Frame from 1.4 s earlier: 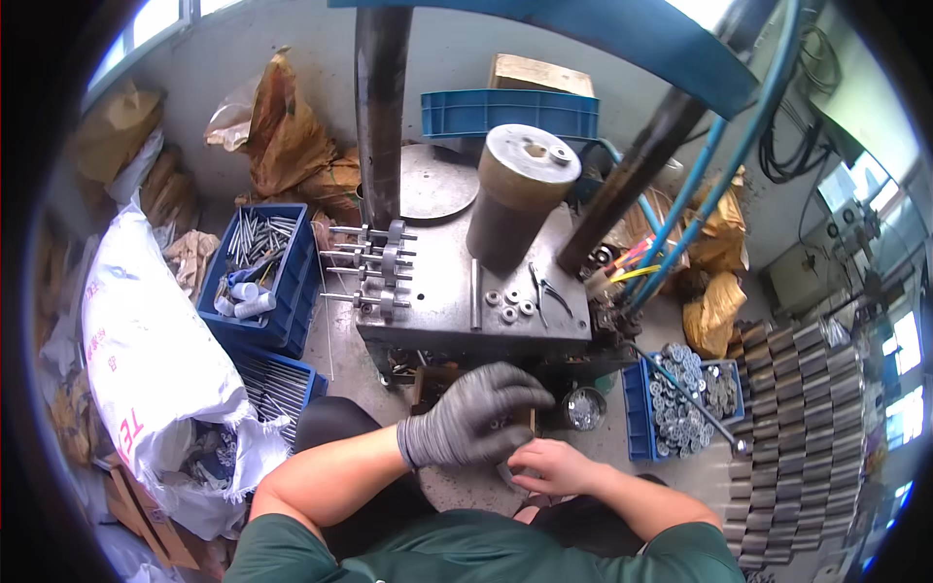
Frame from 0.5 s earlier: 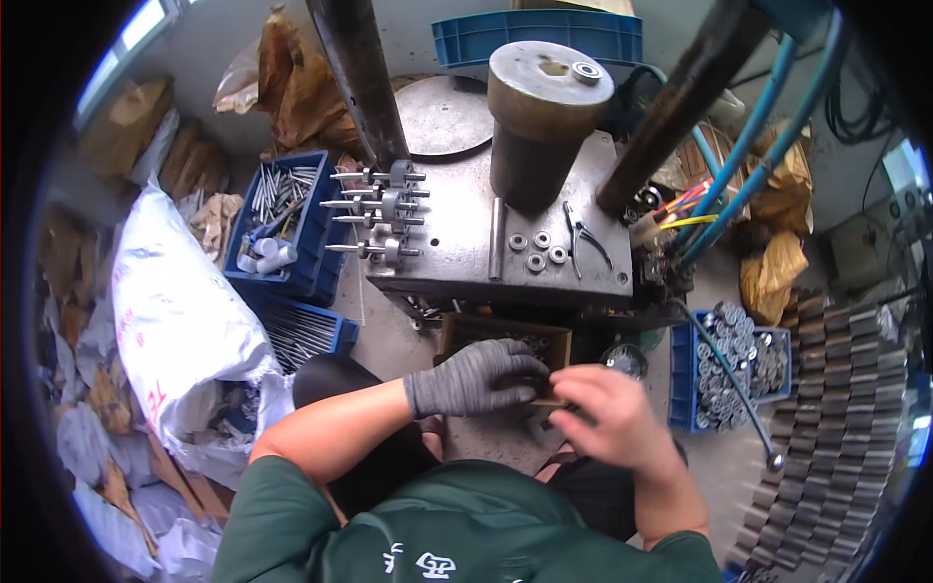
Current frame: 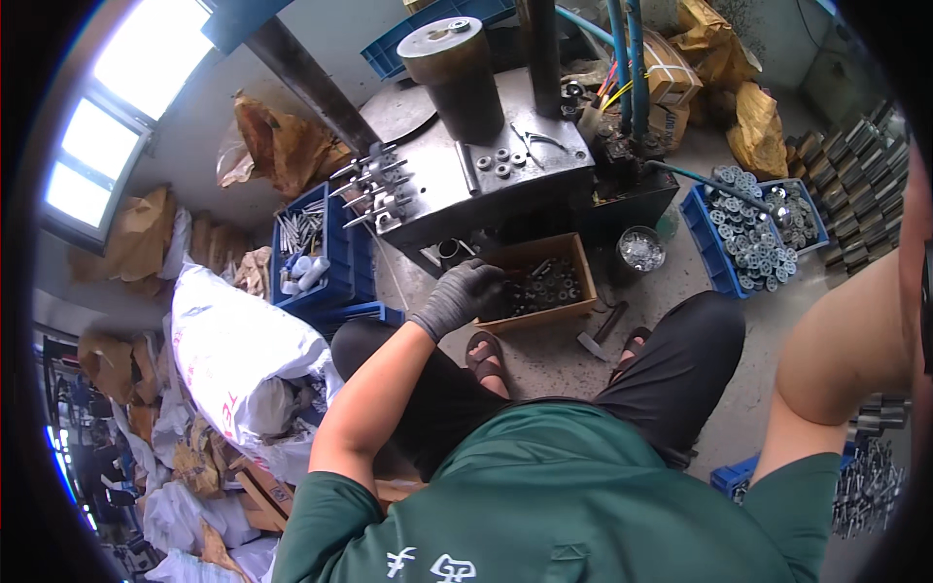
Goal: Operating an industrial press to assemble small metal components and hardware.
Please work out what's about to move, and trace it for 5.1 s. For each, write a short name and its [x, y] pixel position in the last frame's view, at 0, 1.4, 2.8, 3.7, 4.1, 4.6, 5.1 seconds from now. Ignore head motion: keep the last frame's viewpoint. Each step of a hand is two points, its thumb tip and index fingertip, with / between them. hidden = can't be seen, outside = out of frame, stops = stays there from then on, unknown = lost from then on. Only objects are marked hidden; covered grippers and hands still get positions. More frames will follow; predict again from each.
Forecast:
left hand: [479, 285]/[484, 269] [470, 309]/[478, 296] [532, 267]/[522, 263] [517, 263]/[506, 258] [526, 264]/[516, 255] [535, 264]/[520, 256] [554, 277]/[550, 260]
right hand: [892, 269]/[903, 245] [613, 424]/[625, 423] [527, 266]/[528, 264] [531, 261]/[520, 261] [530, 278]/[522, 275] [549, 242]/[543, 241] [533, 239]/[521, 242]

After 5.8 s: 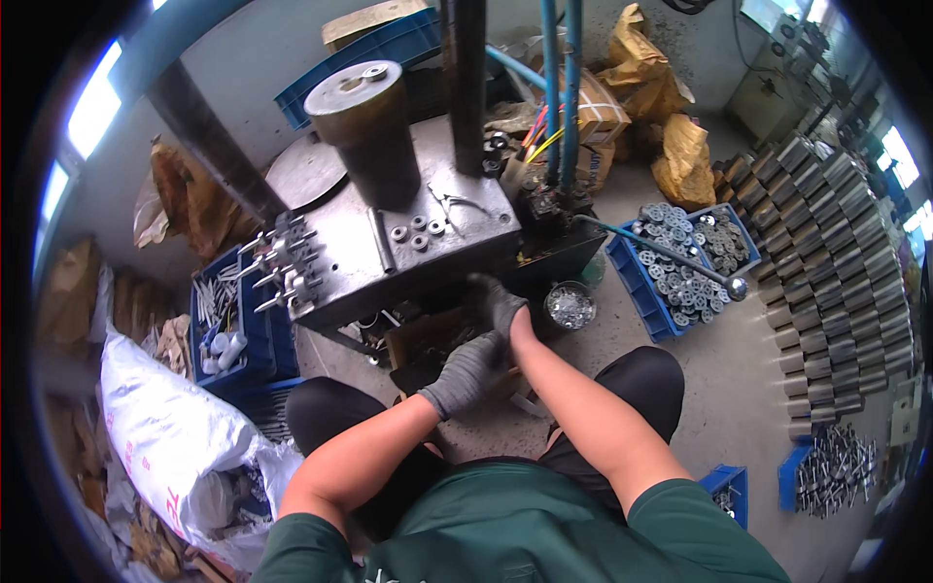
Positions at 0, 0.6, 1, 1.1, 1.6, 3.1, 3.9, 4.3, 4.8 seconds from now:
left hand: [510, 358]/[502, 348] [514, 366]/[508, 352] [494, 344]/[495, 330] [495, 350]/[499, 340] [517, 354]/[513, 346] [514, 354]/[504, 332] [509, 338]/[498, 332] [525, 377]/[523, 361] [525, 369]/[519, 354]
right hand: [481, 281]/[466, 281] [468, 309]/[469, 307] [478, 338]/[467, 342] [473, 337]/[463, 341] [477, 338]/[467, 343] [480, 307]/[471, 309] [510, 266]/[505, 269] [518, 265]/[503, 272] [484, 320]/[490, 315]

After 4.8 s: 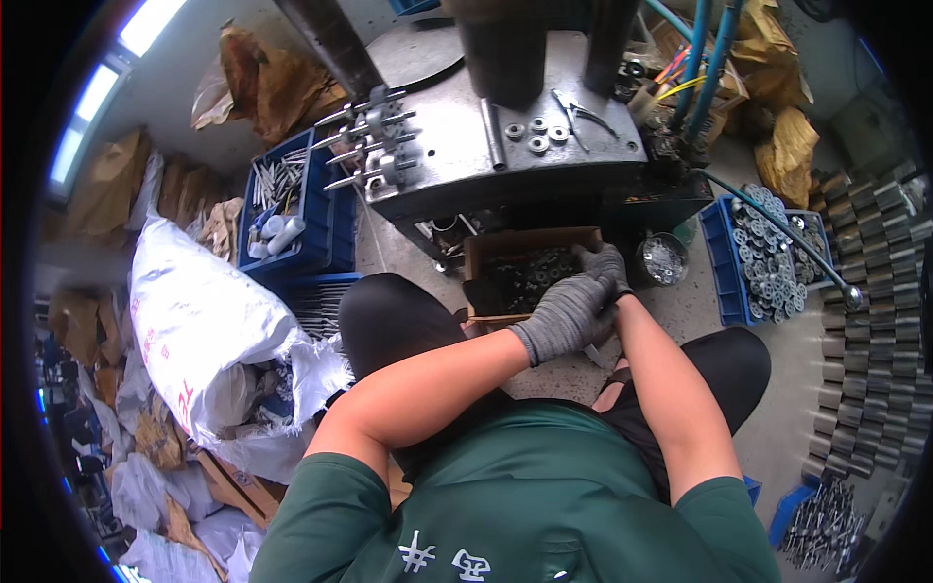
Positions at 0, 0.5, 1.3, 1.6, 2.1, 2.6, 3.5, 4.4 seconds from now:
left hand: [614, 312]/[610, 294] [595, 318]/[598, 288] [561, 283]/[563, 257] [570, 298]/[571, 272] [579, 317]/[581, 292] [585, 307]/[585, 277] [600, 278]/[601, 240] [620, 298]/[607, 286]
right hand: [571, 249]/[576, 246] [538, 281]/[532, 261] [556, 303]/[558, 275] [577, 321]/[567, 285] [591, 340]/[573, 308] [587, 321]/[574, 295] [649, 207]/[614, 194] [604, 211]/[619, 201]

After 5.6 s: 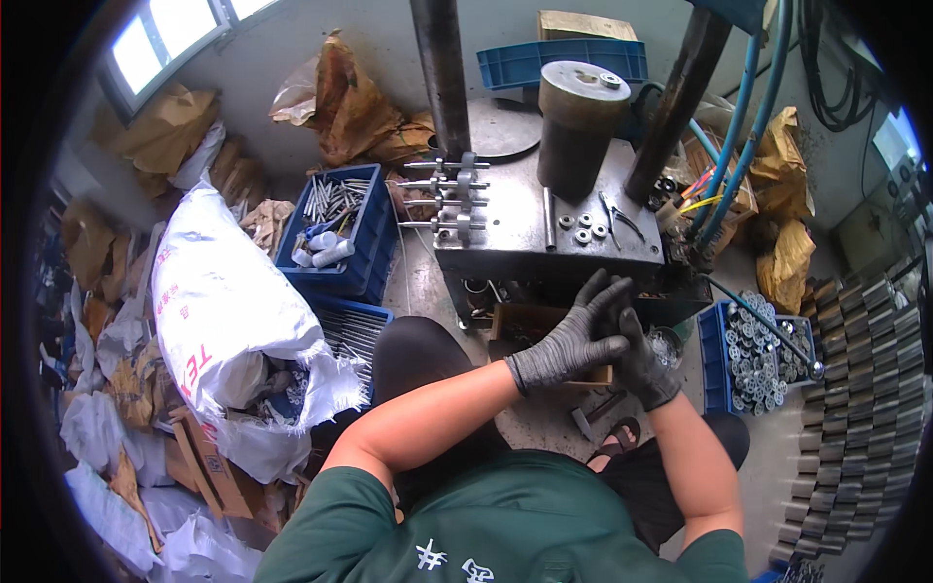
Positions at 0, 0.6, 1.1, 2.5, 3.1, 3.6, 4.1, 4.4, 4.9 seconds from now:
steel rotor shaft assembly: [461, 185] [461, 185] [461, 178] [554, 229] [570, 223] [591, 133] [603, 46] [606, 51] [612, 52]
small steel ball bearing: [599, 232] [599, 232] [599, 232] [610, 82] [614, 76] [614, 76] [614, 76] [614, 76] hidden
blue press lever with ball knob: [767, 321] [767, 321] [767, 321] [767, 321] [767, 321] [773, 304] [770, 304] [766, 299] [762, 305]
left hand: [624, 346]/[618, 277] [419, 187]/[428, 191] [468, 173]/[474, 174] [560, 220]/[564, 221] [575, 245]/[580, 234] [595, 153]/[576, 119] [605, 59]/[594, 34] [609, 62]/[597, 37] [618, 61]/[604, 38]
right hand: [613, 329]/[609, 281] [656, 312]/[666, 308] [644, 308]/[630, 295] [614, 85]/[619, 80] [645, 106]/[648, 90] [791, 340]/[782, 327] [770, 369]/[770, 330] [745, 374]/[756, 322] [761, 362]/[761, 350]

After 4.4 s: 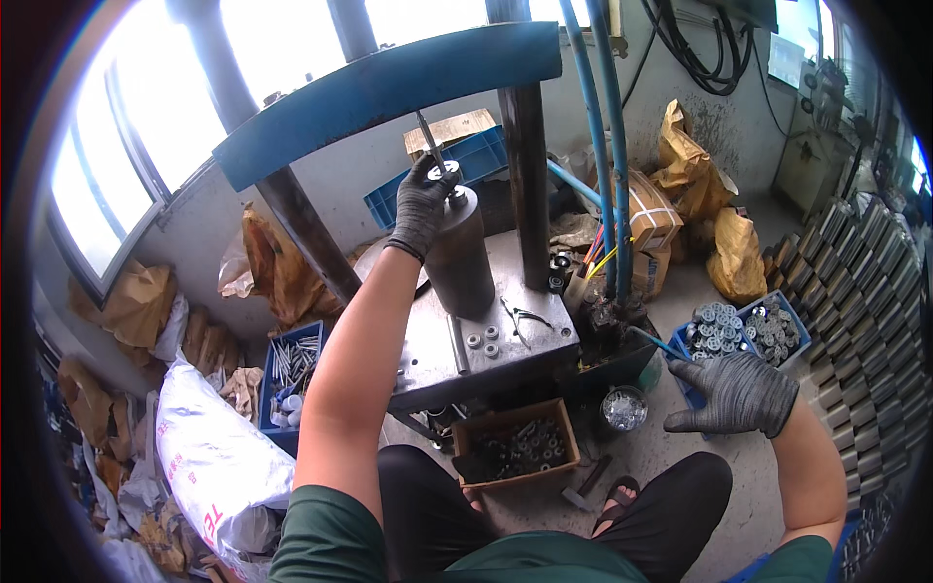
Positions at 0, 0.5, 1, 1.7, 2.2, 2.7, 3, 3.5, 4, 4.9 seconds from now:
blue press lever with ball knob: [671, 350] [671, 355] [667, 357] [671, 381] [675, 374] [677, 376] [675, 317] [666, 359] [676, 369] [680, 372]
left hand: [459, 174]/[444, 152] [465, 171]/[450, 150] [472, 169]/[456, 150] [474, 171]/[450, 145] [475, 172]/[451, 145] [473, 172]/[454, 148] [471, 166]/[462, 158] stops
right hand: [674, 430]/[682, 366] [697, 406]/[695, 392] [705, 405]/[706, 397] [699, 457]/[704, 455] [707, 440]/[700, 427] [706, 441]/[702, 431] [722, 249]/[717, 233] [697, 402]/[701, 374] [705, 426]/[698, 413] [703, 433]/[699, 424]

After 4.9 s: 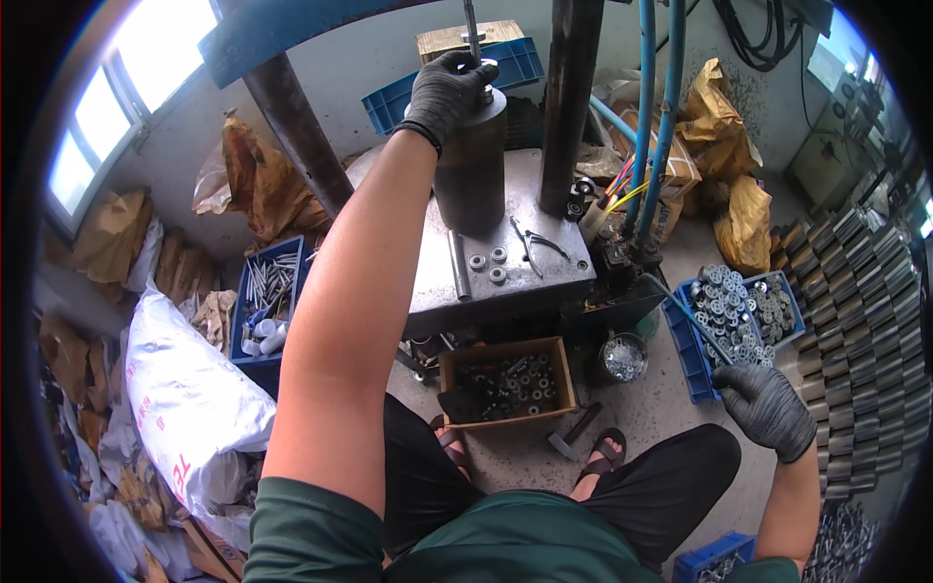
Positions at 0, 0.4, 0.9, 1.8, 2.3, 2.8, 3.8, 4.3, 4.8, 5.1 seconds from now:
steel rotor shaft assembly: [478, 66] [478, 64] [479, 64] [559, 327] [540, 344] [576, 389] [718, 447] [782, 470] outside outside
small steel ball bearing: hidden hidden hidden [587, 357] [567, 361] [576, 365] hidden hidden hidden hidden
blue press lever with ball knob: [701, 329] [704, 324] [719, 224] [720, 315] stops
left hand: [500, 70]/[484, 62] [499, 69]/[489, 63] [496, 66]/[493, 59] [550, 347]/[567, 311] [542, 384]/[549, 325] [557, 383]/[561, 348] [539, 382]/[541, 351] [493, 342]/[503, 320] [510, 378]/[521, 363] [493, 379]/[503, 363]
right hand: [723, 401]/[718, 390] [737, 381]/[729, 365] [739, 112]/[744, 110] [730, 355]/[737, 333] [609, 365]/[576, 363] [608, 350]/[557, 365] [576, 368]/[551, 370] [812, 464]/[793, 431] outside/[713, 582] outside

